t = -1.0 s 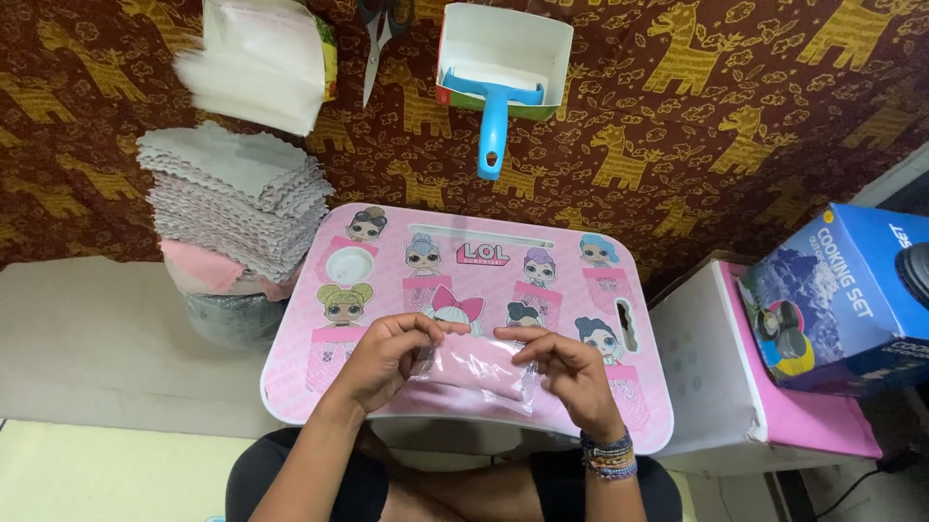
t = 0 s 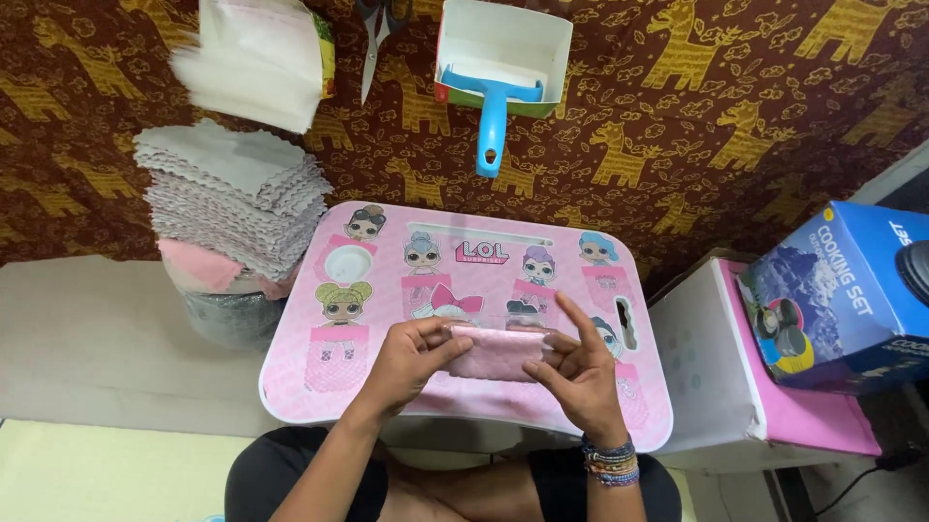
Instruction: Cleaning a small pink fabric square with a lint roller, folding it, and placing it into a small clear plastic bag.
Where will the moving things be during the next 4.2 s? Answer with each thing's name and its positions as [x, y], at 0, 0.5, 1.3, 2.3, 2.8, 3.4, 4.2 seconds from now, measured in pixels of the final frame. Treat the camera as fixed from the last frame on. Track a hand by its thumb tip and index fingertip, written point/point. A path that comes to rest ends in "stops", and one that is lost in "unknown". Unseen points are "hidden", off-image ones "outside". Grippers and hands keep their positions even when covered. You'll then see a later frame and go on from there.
left hand: [470, 342]/[479, 334] [467, 340]/[478, 326] [471, 353]/[476, 330] [481, 356]/[486, 332] [490, 358]/[491, 332] [488, 357]/[489, 332] [454, 340]/[450, 295]
right hand: [525, 362]/[557, 293] [529, 360]/[527, 335] [528, 351]/[523, 334] [507, 362]/[506, 338] [499, 361]/[505, 337] [497, 363]/[504, 339] [503, 346]/[502, 332]

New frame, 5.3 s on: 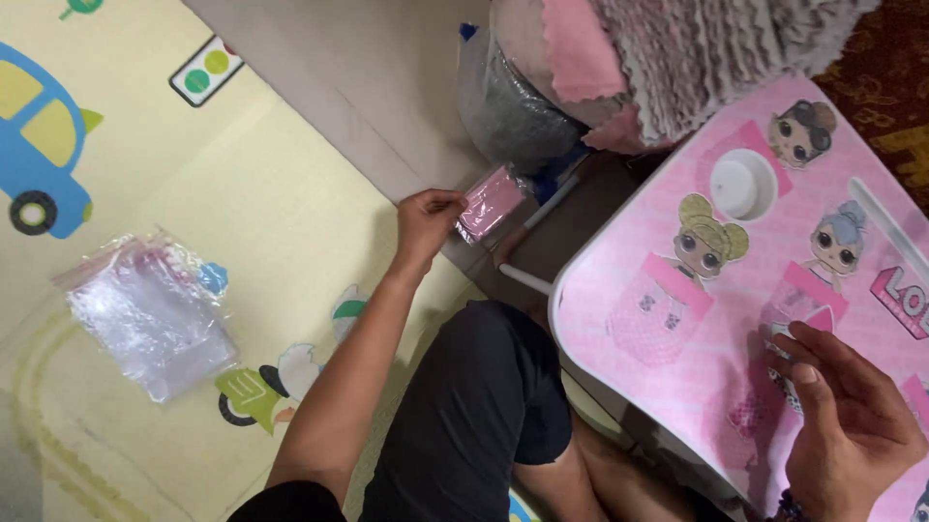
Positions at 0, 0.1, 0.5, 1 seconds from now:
clear plastic bag with folded pink cloth: [491, 203] [484, 203] [454, 216] [458, 226]
left hand: [466, 203]/[466, 196] [459, 206]/[458, 199] [431, 223]/[433, 219] [428, 239]/[433, 231]
right hand: [799, 356]/[812, 337] [783, 343]/[796, 326] [747, 318]/[757, 297] [736, 308]/[739, 290]

